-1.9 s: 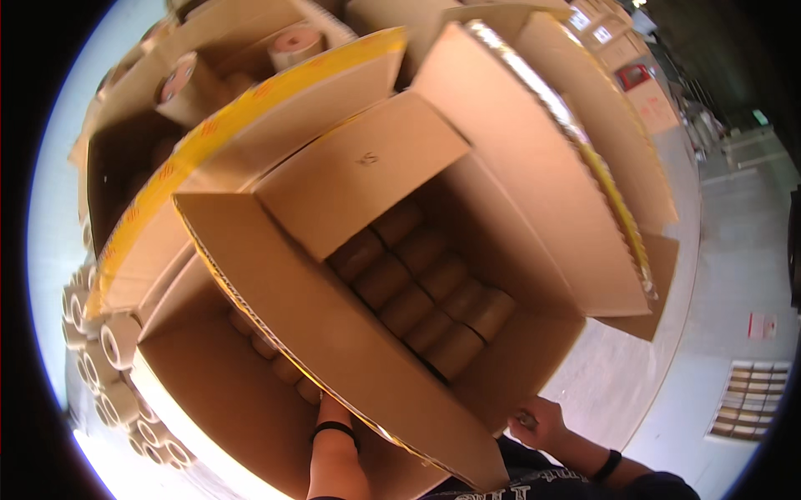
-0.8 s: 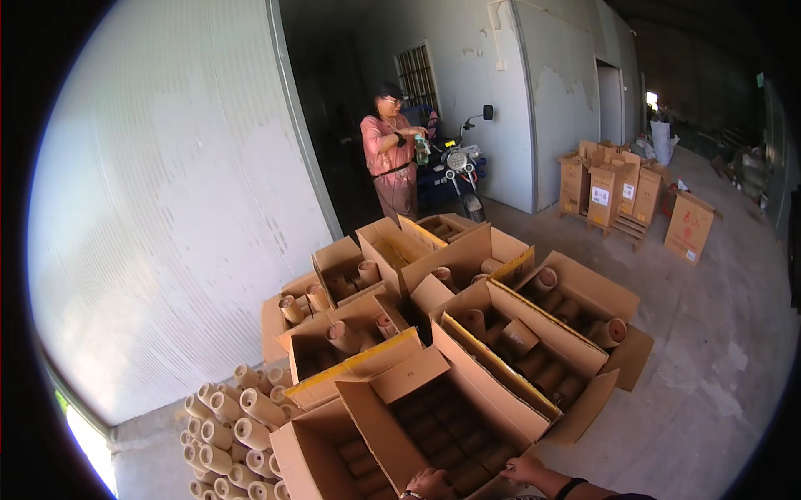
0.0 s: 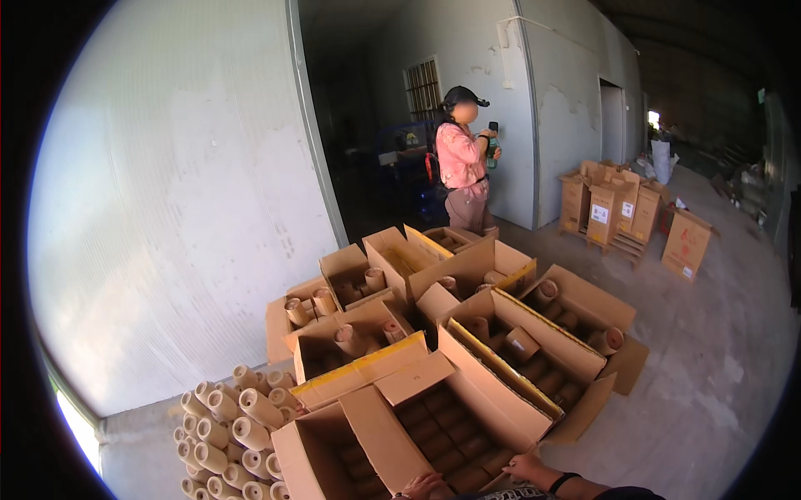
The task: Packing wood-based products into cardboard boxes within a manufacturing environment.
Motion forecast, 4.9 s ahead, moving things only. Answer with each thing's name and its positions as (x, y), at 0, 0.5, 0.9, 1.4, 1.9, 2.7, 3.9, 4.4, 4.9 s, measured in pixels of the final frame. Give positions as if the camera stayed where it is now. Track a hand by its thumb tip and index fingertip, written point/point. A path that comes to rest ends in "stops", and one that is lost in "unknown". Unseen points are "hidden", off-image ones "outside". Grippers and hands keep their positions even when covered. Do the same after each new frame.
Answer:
paper-wrapped brown cylinder: (498, 461) (498, 461) (498, 461) (498, 461) (498, 461) (498, 461) (482, 483) (484, 477) (475, 484)
cardboard box flap: (387, 440) (389, 439) (395, 442) (403, 445) (398, 441) (389, 430) stops
left hand: (441, 495)/(444, 480) (445, 497)/(445, 480) (450, 499)/(453, 483) (456, 497)/(459, 482) (456, 499)/(459, 484) (496, 440)/(492, 424) (489, 491)/(480, 470) (486, 488)/(478, 470) (478, 494)/(474, 473)
right hand: (501, 471)/(512, 465) (505, 469)/(513, 466) (513, 486)/(517, 472) outside/(541, 499) outside outside outside stops

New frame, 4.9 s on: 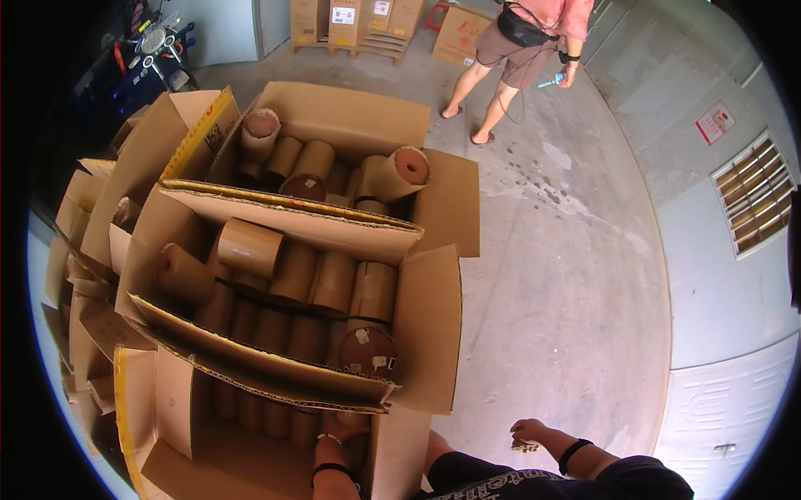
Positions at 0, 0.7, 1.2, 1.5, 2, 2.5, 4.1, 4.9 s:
crumpled beige cloth: (524, 445) (526, 444) (520, 434) (503, 423) hidden hidden hidden hidden
paper-wrapped brown cylinder: (353, 421) (355, 412) (331, 411) (281, 481) outside hidden hidden hidden
paper-wrapped brown cylinder: hidden hidden (323, 464) outside hidden hidden hidden hidden
left hand: (366, 429)/(338, 402) (370, 427)/(338, 399) (336, 437)/(317, 417) outside/(293, 464) outside unknown
right hand: (513, 437)/(511, 432) (512, 436)/(512, 432) (507, 427)/(506, 423) (483, 426)/(478, 419) outside unknown

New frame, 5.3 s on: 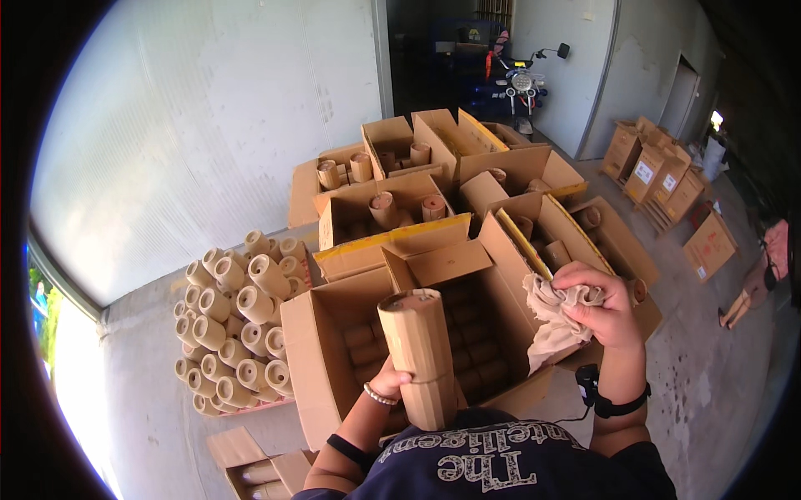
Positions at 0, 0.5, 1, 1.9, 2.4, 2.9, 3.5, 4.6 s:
crumpled beige cloth: (554, 317) (505, 342) (444, 350) hidden hidden (542, 358) hidden (532, 387)
paper-wrapped brown cylinder: (414, 332) (372, 291) (372, 289) (385, 316) (396, 329) (427, 341) (437, 329) (407, 379)
paper-wrapped brown cylinder: (429, 400) (415, 328) (416, 322) (451, 387) (461, 396) (466, 413) (464, 409) (370, 402)
left hand: (408, 378)/(430, 343) (354, 304)/(390, 284) (354, 299)/(390, 278) (406, 382)/(425, 326) (412, 398)/(436, 333) (426, 415)/(453, 358) (437, 383)/(462, 344) (396, 403)/(386, 377)
right hand: (565, 319)/(554, 295) (507, 337)/(503, 321) (454, 373)/(438, 359) (477, 417)/(462, 362) (484, 422)/(471, 362) (540, 379)/(531, 362) (515, 372)/(499, 369) (533, 388)/(531, 378)

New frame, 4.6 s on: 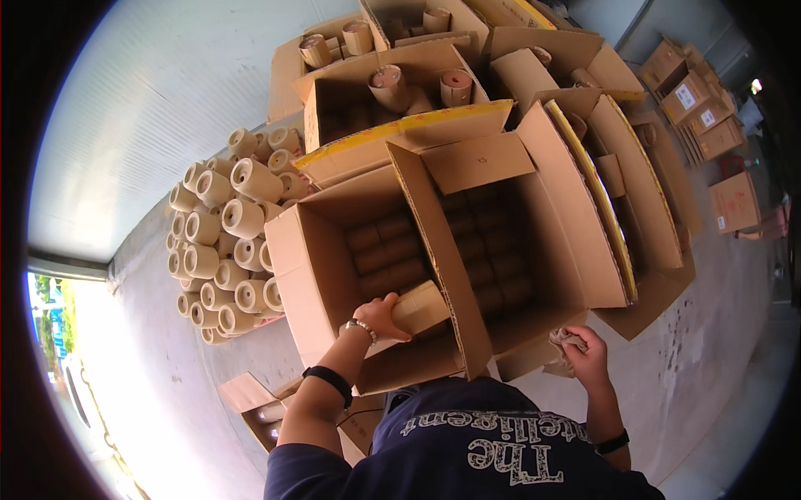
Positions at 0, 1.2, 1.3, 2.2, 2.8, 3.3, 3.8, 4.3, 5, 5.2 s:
crumpled beige cloth: (566, 343) (535, 371) (533, 370) (578, 388) (562, 399) (552, 404) (550, 402) (594, 366) (674, 400) (589, 461)
paper-wrapped brown cylinder: (379, 337) (384, 309) (380, 307) hidden hidden hidden hidden hidden hidden hidden
paper-wrapped brown cylinder: hidden (510, 276) (510, 276) hidden hidden hidden (470, 311) (515, 244) (507, 347) (498, 360)
paper-wrapped brown cylinder: hidden (481, 294) (481, 294) hidden hidden hidden hidden (512, 307) (509, 367) (507, 392)
left hand: (409, 339)/(396, 303) (412, 318)/(405, 309) (409, 309)/(403, 300) (504, 285)/(496, 272) (502, 312)/(488, 287) (504, 318)/(489, 286) (481, 318)/(477, 292) (528, 285)/(521, 246) (496, 443)/(536, 357) (470, 461)/(535, 362)
right hand: (568, 344)/(567, 330) (538, 373)/(541, 362) (537, 371)/(539, 360) (571, 382)/(571, 380) (561, 395)/(560, 393) (546, 402)/(550, 398) (541, 403)/(546, 394) (593, 362)/(596, 354) (665, 406)/(685, 415) (586, 462)/(575, 495)

